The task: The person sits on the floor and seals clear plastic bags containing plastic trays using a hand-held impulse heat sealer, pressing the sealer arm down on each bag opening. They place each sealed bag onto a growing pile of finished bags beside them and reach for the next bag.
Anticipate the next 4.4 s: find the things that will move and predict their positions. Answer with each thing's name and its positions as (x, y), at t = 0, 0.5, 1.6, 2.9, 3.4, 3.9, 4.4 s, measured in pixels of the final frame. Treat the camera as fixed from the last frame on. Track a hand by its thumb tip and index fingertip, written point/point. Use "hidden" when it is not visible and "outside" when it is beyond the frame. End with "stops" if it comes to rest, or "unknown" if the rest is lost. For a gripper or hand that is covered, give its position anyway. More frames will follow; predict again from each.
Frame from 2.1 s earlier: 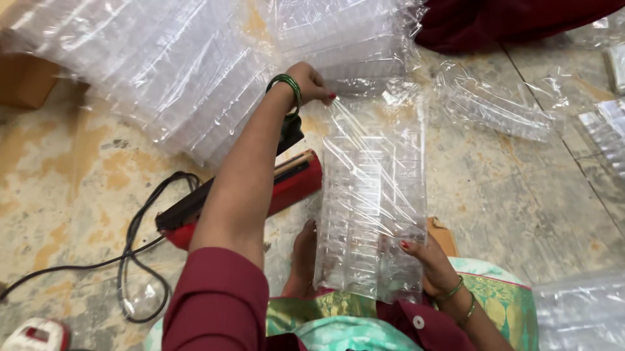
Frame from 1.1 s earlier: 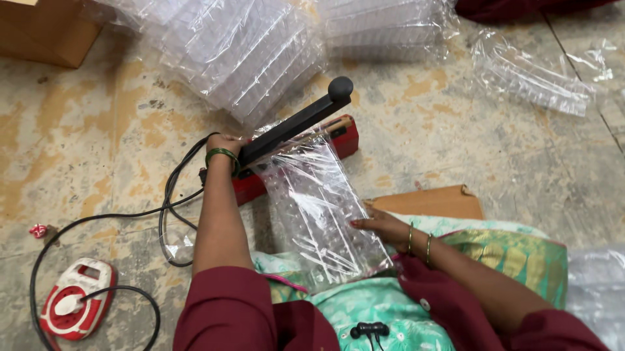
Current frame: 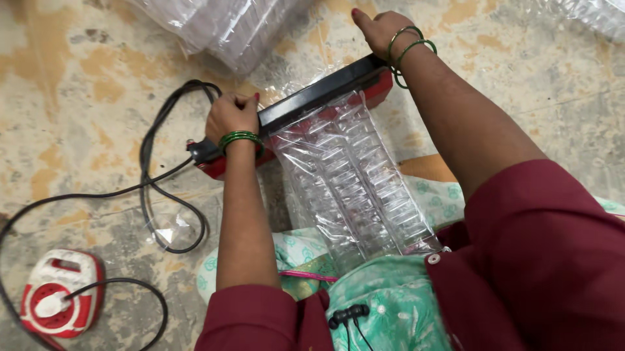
clear bag of plastic trays: (347, 180) (347, 180) (345, 173) outside outside outside outside
left hand: (256, 95)/(246, 103) (253, 92)/(226, 94) (235, 73)/(197, 59) (341, 202)/(326, 185) (342, 215)/(331, 202) (339, 234)/(331, 222) (319, 219)/(316, 206)
right hand: (354, 12)/(371, 44) (350, 14)/(376, 44) (366, 154)/(371, 118) (556, 20)/(558, 15) (411, 16)/(405, 30) outside/(378, 15) (391, 69)/(390, 80)

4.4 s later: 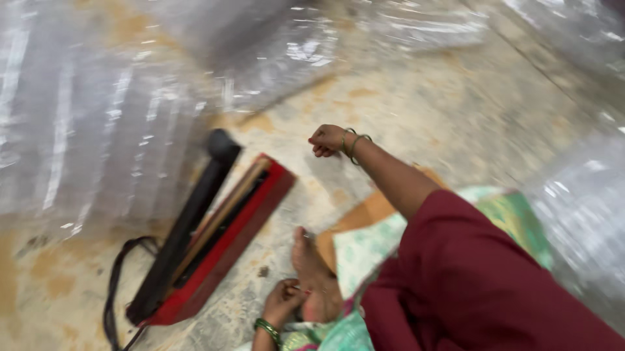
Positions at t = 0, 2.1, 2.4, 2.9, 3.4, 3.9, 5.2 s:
clear bag of plastic trays: hidden outside (386, 114) (433, 145) (434, 182) (386, 186) (357, 161)
left hand: (306, 292)/(300, 279) (310, 271)/(296, 257) (322, 277)/(308, 259) (416, 216)/(426, 149) (407, 231)/(398, 232) (400, 265)/(335, 212) (258, 63)/(244, 73)
right hand: (303, 137)/(309, 144) outside (425, 27)/(435, 58) (414, 196)/(446, 195) (489, 217)/(492, 196) (495, 176)/(520, 174) (416, 198)/(395, 182)

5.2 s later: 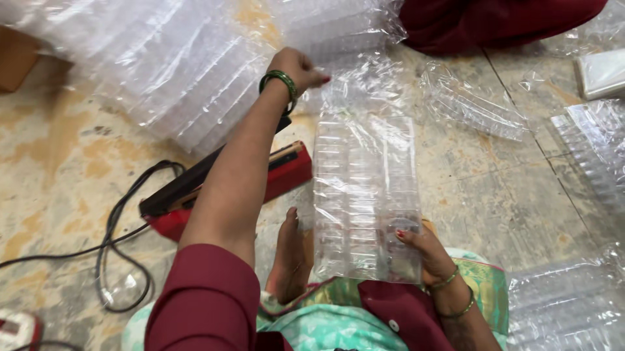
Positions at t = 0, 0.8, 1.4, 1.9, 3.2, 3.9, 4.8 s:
red and black impulse heat sealer: (269, 171) (269, 171) (269, 171) (241, 164) (249, 185) (246, 184) (237, 175)
clear bag of plastic trays: (365, 185) (308, 224) (278, 227) (280, 229) (290, 242) (290, 242) (282, 232)
left hand: (325, 79)/(311, 81) (240, 144)/(231, 148) (211, 156)/(203, 160) (212, 156)/(205, 161) (219, 174)/(210, 182) (218, 175)/(209, 183) (273, 238)/(240, 230)
right hand: (398, 232)/(388, 216) (355, 246)/(343, 233) (319, 251)/(319, 241) (278, 88)/(293, 85) (299, 116)/(305, 132) (298, 116)/(305, 132) (300, 110)/(322, 99)

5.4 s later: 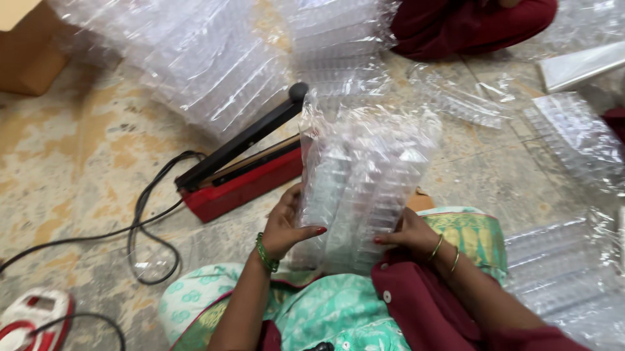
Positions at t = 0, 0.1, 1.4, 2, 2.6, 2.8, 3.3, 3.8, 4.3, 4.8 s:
clear bag of plastic trays: (359, 190) (374, 186) (345, 80) stops
clear bag of plastic trays: (557, 249) (557, 249) hidden (512, 274) (491, 277) (500, 272) (535, 185) (393, 183) (435, 196) (394, 189)
left hand: (321, 233)/(310, 185) (326, 226)/(316, 175) (328, 253)/(321, 255) (300, 246)/(294, 247) (288, 244)/(279, 246) (292, 245)/(286, 246) (317, 224)/(315, 222) (363, 207)/(342, 160) (350, 213)/(352, 194) (326, 179)/(335, 173)
right hand: (378, 239)/(372, 209) (378, 241)/(378, 207) (352, 106)/(352, 114) (552, 229)/(589, 250) (528, 234)/(536, 236) (545, 218)/(553, 222) (559, 143)/(568, 147) (377, 152)/(389, 157) (341, 201)/(360, 198) (396, 224)/(409, 171)

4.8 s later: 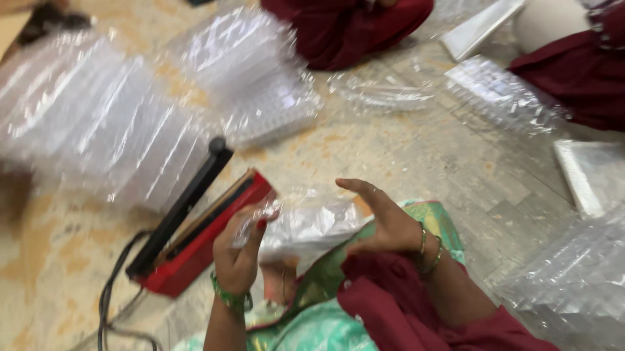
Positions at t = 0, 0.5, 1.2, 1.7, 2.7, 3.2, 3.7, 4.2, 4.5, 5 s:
red and black impulse heat sealer: (197, 226) (197, 226) (197, 226) (197, 226) (197, 226) (197, 226) (197, 226) (201, 213) (217, 220) (217, 224)
clear bag of plastic trays: (308, 222) (286, 234) (264, 238) (288, 197) (284, 236) (267, 256) (272, 257) (265, 256) (272, 265) (272, 265)
left hand: (262, 224)/(269, 214) (227, 233)/(240, 224) (180, 222)/(184, 212) (205, 113)/(208, 120) (197, 207)/(187, 211) (180, 226)/(175, 231) (184, 221)/(181, 226) (185, 222)/(180, 226) (191, 228)/(185, 234) (189, 235)/(182, 243)
right hand: (346, 243)/(341, 186) (331, 186)/(329, 184) (296, 279)/(291, 270) (333, 219)/(317, 209) (309, 220)/(302, 222) (288, 241)/(285, 243) (301, 243)/(315, 241) (218, 131)/(234, 139) (245, 145)/(255, 154) (243, 152)/(256, 160)

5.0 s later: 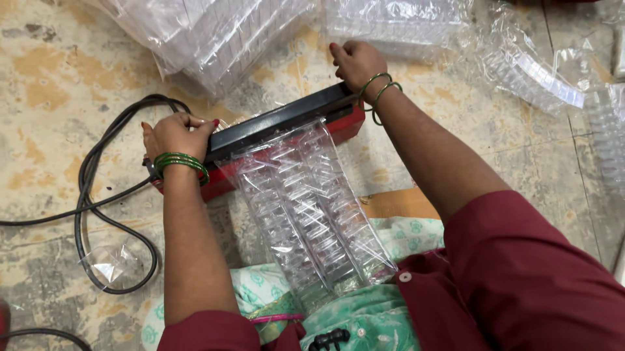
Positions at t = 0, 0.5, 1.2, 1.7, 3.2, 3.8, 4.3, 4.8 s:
red and black impulse heat sealer: (264, 132) (263, 132) (270, 114) (262, 122) stops
clear bag of plastic trays: (308, 210) (308, 210) (308, 203) (295, 191) outside (395, 18) stops
left hand: (217, 122)/(202, 126) (215, 122)/(203, 126) (204, 92)/(193, 95) (248, 177)/(232, 177) (341, 226)/(337, 233) (337, 224)/(334, 221) (314, 208)/(313, 201) (306, 211)/(310, 201)
right hand: (332, 45)/(338, 64) (328, 46)/(340, 69) (331, 69)/(354, 42) (313, 195)/(332, 178) outside (440, 123)/(428, 119) unknown

